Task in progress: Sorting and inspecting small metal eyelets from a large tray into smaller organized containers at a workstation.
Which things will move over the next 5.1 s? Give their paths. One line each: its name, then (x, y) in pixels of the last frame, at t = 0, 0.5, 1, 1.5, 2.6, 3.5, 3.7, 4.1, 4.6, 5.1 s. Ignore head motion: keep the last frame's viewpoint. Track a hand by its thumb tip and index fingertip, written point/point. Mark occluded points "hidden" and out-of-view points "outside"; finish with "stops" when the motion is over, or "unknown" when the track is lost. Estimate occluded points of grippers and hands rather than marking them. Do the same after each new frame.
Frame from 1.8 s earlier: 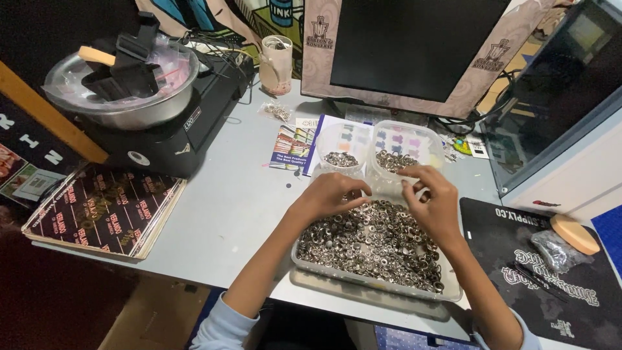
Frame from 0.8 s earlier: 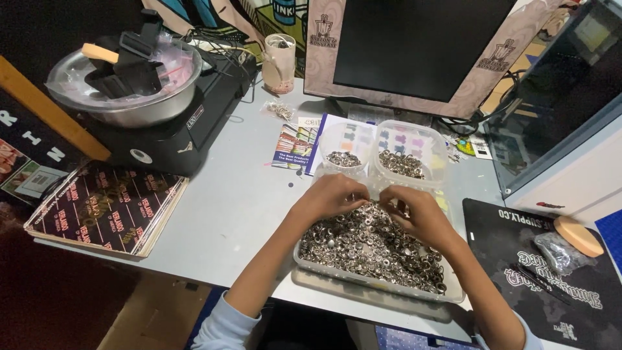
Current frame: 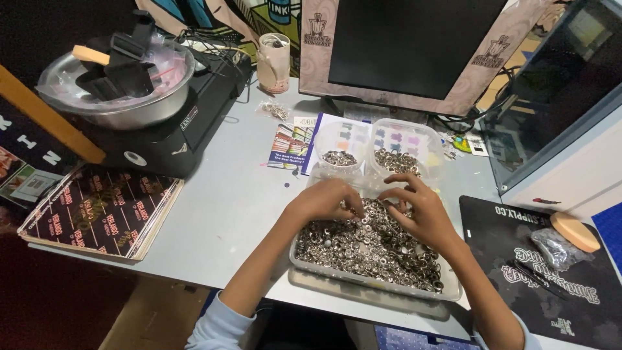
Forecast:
small metal eyelet: hidden (353, 223) (362, 201) (345, 160) hidden hidden hidden hidden hidden hidden
small metal eyelet: hidden hidden hidden hidden hidden hidden (373, 207) (375, 209) (356, 179) (352, 166)
left hand: (354, 220)/(363, 217) (350, 226)/(355, 224) (360, 207)/(358, 205) (343, 164)/(347, 152) (348, 221)/(355, 218) (358, 216)/(364, 207) (361, 212)/(370, 205) (364, 212)/(370, 207) (357, 184)/(351, 185) (350, 171)/(348, 166)
right hand: (388, 206)/(379, 198) (385, 226)/(374, 218) (384, 228)/(375, 216) (378, 236)/(375, 221) (411, 182)/(406, 168) (385, 225)/(378, 211) (380, 217)/(372, 207) (381, 216)/(378, 206) (388, 218)/(384, 212) (392, 224)/(385, 217)

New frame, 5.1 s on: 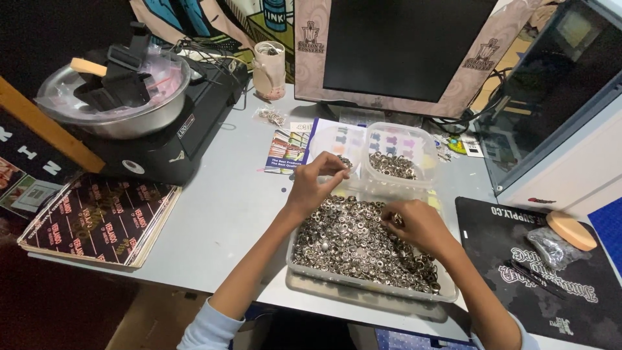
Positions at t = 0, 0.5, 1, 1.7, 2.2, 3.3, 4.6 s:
left hand: (345, 174)/(343, 169) (358, 206)/(363, 200) (358, 208)/(368, 194) (359, 212)/(365, 204) (357, 213)/(363, 208) (355, 219)/(360, 212) (356, 198)/(357, 193)
right hand: (388, 226)/(382, 220) (372, 218)/(365, 205) (386, 198)/(383, 184) (381, 241)/(366, 237) (382, 240)/(368, 234) (393, 199)/(389, 192) (377, 220)/(370, 210)

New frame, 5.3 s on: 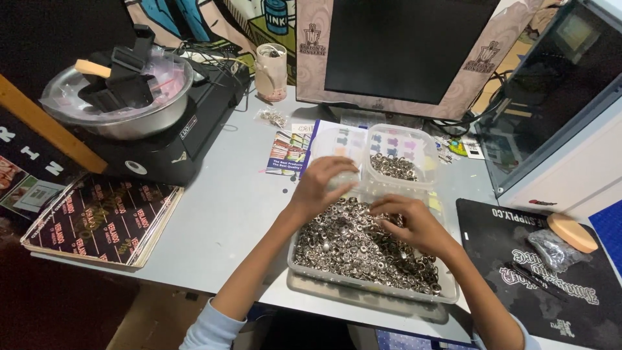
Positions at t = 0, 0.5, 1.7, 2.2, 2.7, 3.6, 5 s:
left hand: (353, 183)/(358, 171) (358, 195)/(362, 188) (336, 170)/(344, 156) (341, 176)/(349, 164) (353, 189)/(360, 188) (364, 201)/(367, 191) (349, 207)/(357, 201)
right hand: (378, 223)/(368, 215) (375, 222)/(362, 196) (339, 271)/(319, 255) (405, 254)/(384, 257) (372, 211)/(362, 206) (374, 205)/(372, 197) (366, 233)/(357, 223)

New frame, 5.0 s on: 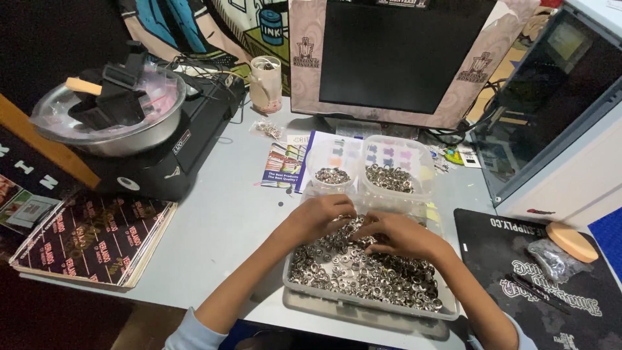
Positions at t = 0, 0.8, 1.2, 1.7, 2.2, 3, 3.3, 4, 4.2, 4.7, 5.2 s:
small metal eyelet: hidden (354, 217) (347, 201) (330, 176) hidden hidden hidden hidden hidden hidden hidden
small metal eyelet: hidden hidden hidden hidden (372, 211) (378, 200) (392, 188) hidden hidden hidden hidden
left hand: (345, 222)/(353, 216) (352, 221)/(357, 211) (344, 206)/(349, 199) (323, 182)/(336, 172) (342, 204)/(356, 196) (354, 218)/(363, 196) (353, 217)/(363, 194) (352, 218)/(364, 195) (354, 223)/(362, 206) (355, 228)/(358, 224) (353, 227)/(357, 221)
right hand: (363, 250)/(354, 238) (364, 229)/(352, 219) (368, 220)/(356, 209) (376, 241)/(386, 239) (371, 216)/(373, 211) (380, 206)/(373, 197) (394, 194)/(390, 183) (382, 235)/(373, 228) (371, 233)/(360, 225) (366, 230)/(359, 225) (385, 234)/(379, 227)

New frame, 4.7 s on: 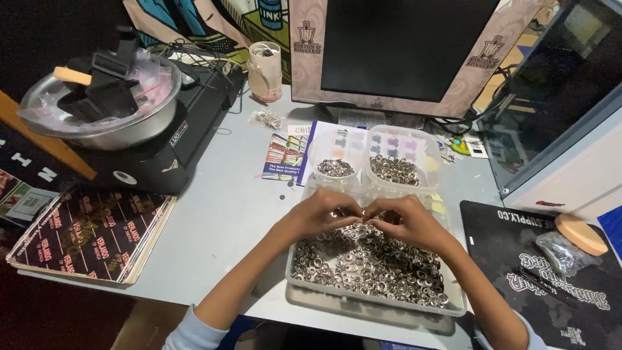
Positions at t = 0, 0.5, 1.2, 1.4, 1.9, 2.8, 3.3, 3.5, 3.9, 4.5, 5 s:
small metal eyelet: (363, 217) (362, 215) (367, 212) (352, 200) hidden hidden hidden hidden hidden hidden hidden
small metal eyelet: hidden hidden hidden hidden hidden (367, 213) (365, 214) (369, 208) (396, 183) hidden hidden
left hand: (359, 223)/(362, 218) (357, 221)/(361, 215) (357, 219)/(361, 213) (350, 201)/(355, 196) (332, 180)/(342, 164) (353, 218)/(360, 207) (357, 218)/(362, 212) (357, 215)/(362, 205) (356, 216)/(364, 199) (353, 218)/(363, 206) (349, 228)/(354, 220)
right hand: (371, 225)/(363, 219) (390, 228)/(383, 220) (377, 221)/(369, 217) (385, 216)/(372, 209) (387, 226)/(378, 218) (374, 222)/(367, 214) (374, 220)/(366, 215) (378, 214)/(371, 212) (401, 190)/(394, 181) (379, 234)/(371, 229) (374, 219)/(368, 214)

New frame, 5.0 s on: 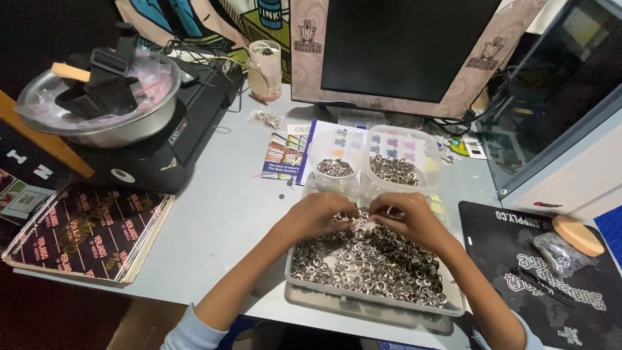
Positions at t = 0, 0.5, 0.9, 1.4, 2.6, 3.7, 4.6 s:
small metal eyelet: (370, 216) (403, 179) hidden hidden hidden hidden hidden
small metal eyelet: hidden hidden hidden hidden (365, 215) (336, 170) hidden
left hand: (348, 227)/(354, 219) (339, 245)/(344, 241) (340, 235)/(346, 236) (343, 234)/(343, 230) (359, 225)/(360, 213) (333, 174)/(339, 162) (361, 229)/(366, 218)
right hand: (373, 218)/(368, 213) (407, 183)/(398, 172) (372, 217)/(373, 216) (372, 239)/(391, 242) (372, 218)/(367, 215) (367, 240)/(360, 230) (370, 221)/(367, 212)

